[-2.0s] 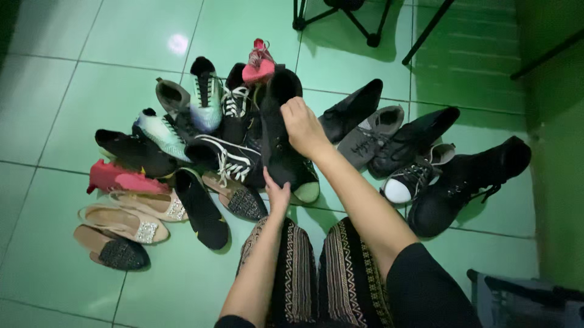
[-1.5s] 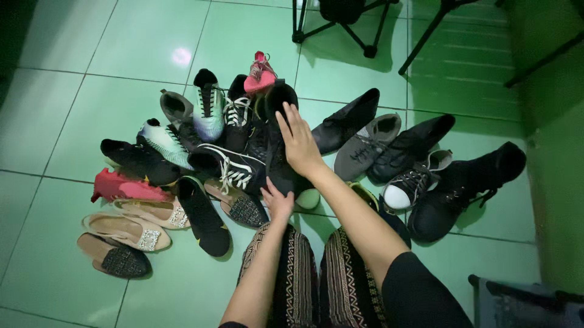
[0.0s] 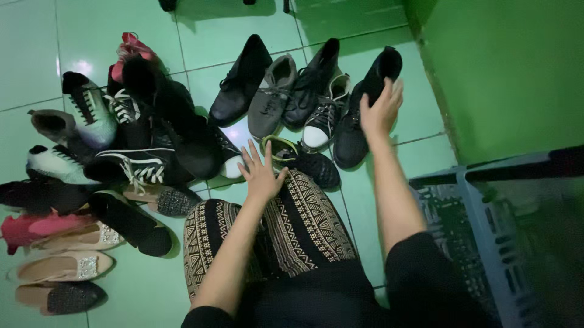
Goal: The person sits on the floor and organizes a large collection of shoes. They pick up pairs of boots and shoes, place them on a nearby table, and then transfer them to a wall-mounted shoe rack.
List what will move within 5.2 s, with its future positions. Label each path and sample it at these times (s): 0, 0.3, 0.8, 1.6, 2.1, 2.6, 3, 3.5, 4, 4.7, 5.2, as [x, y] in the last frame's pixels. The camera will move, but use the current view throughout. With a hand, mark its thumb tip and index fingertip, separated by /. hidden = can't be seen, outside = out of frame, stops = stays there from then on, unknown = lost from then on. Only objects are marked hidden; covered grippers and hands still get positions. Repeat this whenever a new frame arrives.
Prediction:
black lace-up boot: [175, 123] [175, 123] [175, 123] [175, 123] [181, 121] [177, 114] [159, 105] [156, 109] [167, 109] [175, 127] outside
black lace-up boot: [361, 111] [362, 117] [341, 70] [210, 108] [235, 106] [238, 100] [223, 95] [227, 98] [238, 97] [250, 115] [357, 11]
left hand: [288, 170]/[268, 141] [270, 180]/[248, 153] [245, 166]/[215, 141] [239, 171]/[216, 159] [225, 164]/[210, 163] [218, 160]/[205, 163] [210, 158]/[199, 156] [211, 158]/[203, 154] [213, 156]/[205, 151] [223, 162]/[216, 154] [257, 99]/[235, 73]
right hand: [365, 99]/[386, 83] [378, 90]/[386, 90] [364, 49]/[374, 45] [221, 100]/[224, 78] [251, 133]/[262, 106] [255, 137]/[277, 117] [258, 129]/[264, 122] [264, 143]/[270, 125] [264, 137]/[284, 123] [272, 153]/[286, 140] [339, 109]/[349, 87]

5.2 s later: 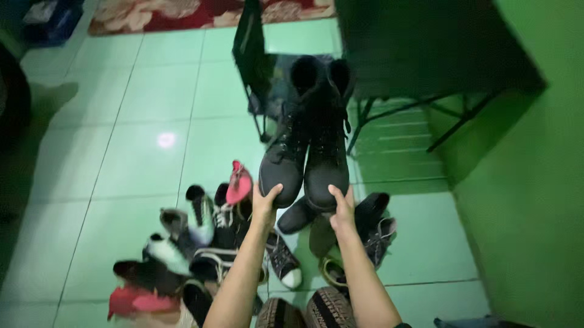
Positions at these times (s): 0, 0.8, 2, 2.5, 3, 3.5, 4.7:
black lace-up boot: [291, 137] [370, 74] [373, 85] [389, 88] [398, 89] [397, 86] [399, 84]
black lace-up boot: [328, 138] [413, 83] [414, 91] [429, 95] [441, 98] [433, 99] [426, 101]
left hand: [281, 185]/[267, 173] [353, 125]/[330, 122] [360, 134]/[341, 128] [374, 140]/[346, 132] [391, 164]/[350, 127] [387, 163]/[347, 124] [389, 159]/[352, 121]
right hand: [332, 188]/[338, 176] [413, 137]/[431, 132] [419, 139]/[433, 130] [433, 145]/[452, 139] [407, 163]/[454, 149] [417, 166]/[451, 157] [441, 157]/[448, 158]

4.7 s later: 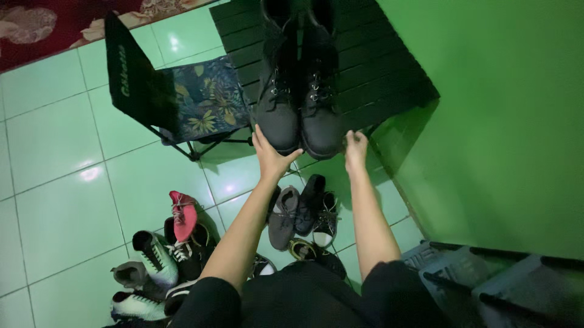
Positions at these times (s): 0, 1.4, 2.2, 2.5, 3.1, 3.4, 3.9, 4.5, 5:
black lace-up boot: [278, 84] [272, 86] [273, 82] [274, 90] [276, 86] [278, 85] [281, 83] [274, 82] [265, 90]
black lace-up boot: [320, 87] [313, 83] [313, 83] [315, 86] [318, 83] [321, 83] [324, 80] [316, 79] [306, 86]
left hand: [298, 150]/[254, 126] [295, 142]/[253, 113] [289, 143]/[250, 110] [279, 130]/[244, 115] [278, 131]/[252, 121] [281, 130]/[255, 120] [281, 130]/[253, 119] [273, 130]/[263, 132] [264, 137]/[247, 140]
right hand: [347, 134]/[353, 133] [309, 114]/[335, 100] [306, 120]/[330, 102] [310, 122]/[335, 104] [315, 121]/[338, 107] [318, 122]/[340, 108] [317, 121]/[340, 107] [321, 131]/[342, 130] [309, 138]/[333, 135]

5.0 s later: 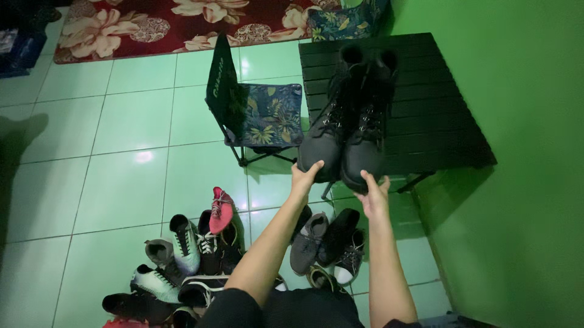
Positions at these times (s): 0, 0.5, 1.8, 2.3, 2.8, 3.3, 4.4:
black lace-up boot: [332, 120] [337, 131] [319, 129] [281, 115] [266, 178] stops
black lace-up boot: [370, 124] [374, 136] [360, 136] [323, 114] [303, 169] stops
left hand: [321, 163]/[302, 161] [323, 171]/[302, 163] [308, 172]/[290, 157] [281, 170]/[258, 158] [274, 219]/[249, 210] [275, 222]/[246, 212] [274, 224]/[247, 214]
right hand: [364, 174]/[386, 176] [364, 182]/[385, 180] [353, 182]/[370, 167] [328, 166]/[334, 150] [316, 209]/[319, 192] stops

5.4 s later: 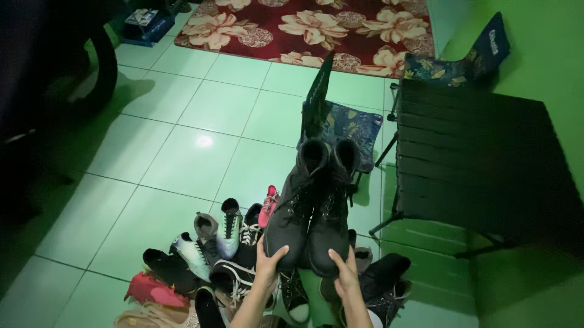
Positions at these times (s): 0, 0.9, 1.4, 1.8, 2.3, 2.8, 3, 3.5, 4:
black lace-up boot: [295, 210] [284, 222] [281, 220] [295, 208] [348, 128] [433, 98] [467, 98] [533, 136] [560, 197]
black lace-up boot: [332, 212] [316, 222] [320, 220] [338, 211] [403, 137] [499, 117] [530, 126] outside outside
left hand: [287, 248]/[269, 233] [274, 258]/[261, 249] [273, 261]/[260, 249] [284, 251]/[269, 236] [326, 191]/[304, 173] [396, 154]/[371, 139] [417, 155]/[394, 138] [461, 167]/[442, 148] [472, 201]/[466, 184]
right hand: [332, 251]/[341, 239] [315, 259]/[325, 248] [321, 261]/[332, 248] [337, 256]/[346, 243] [390, 202]/[399, 189] [467, 185]/[472, 179] [488, 192]/[497, 184] [520, 230]/[530, 232] [512, 276]/[529, 289]

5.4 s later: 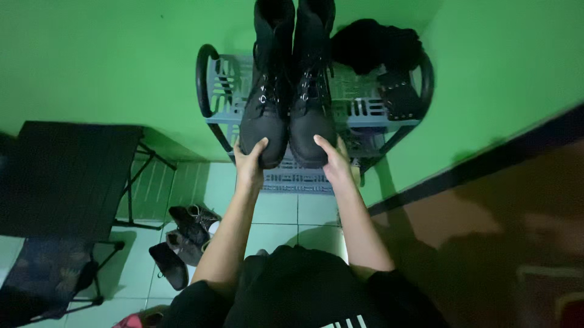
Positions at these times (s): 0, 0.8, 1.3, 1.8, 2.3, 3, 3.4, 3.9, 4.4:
black lace-up boot: [268, 89] [254, 85] [253, 84] [251, 81] [248, 80] stops
black lace-up boot: [312, 87] [299, 84] [297, 82] [295, 79] stops
left hand: [264, 141]/[245, 134] [253, 132]/[236, 126] [249, 146]/[232, 145] [249, 146]/[237, 139] [243, 146]/[234, 140] [242, 140]/[234, 132] [247, 137]/[238, 131] [245, 142]/[224, 136] [248, 140]/[224, 130]
right hand: [318, 138]/[325, 128] [304, 131]/[320, 125] [306, 141]/[324, 133] [302, 145]/[306, 135] [300, 149]/[301, 137] [307, 136]/[301, 130] [309, 137]/[300, 133] [290, 143]/[302, 132] [290, 143]/[305, 128]

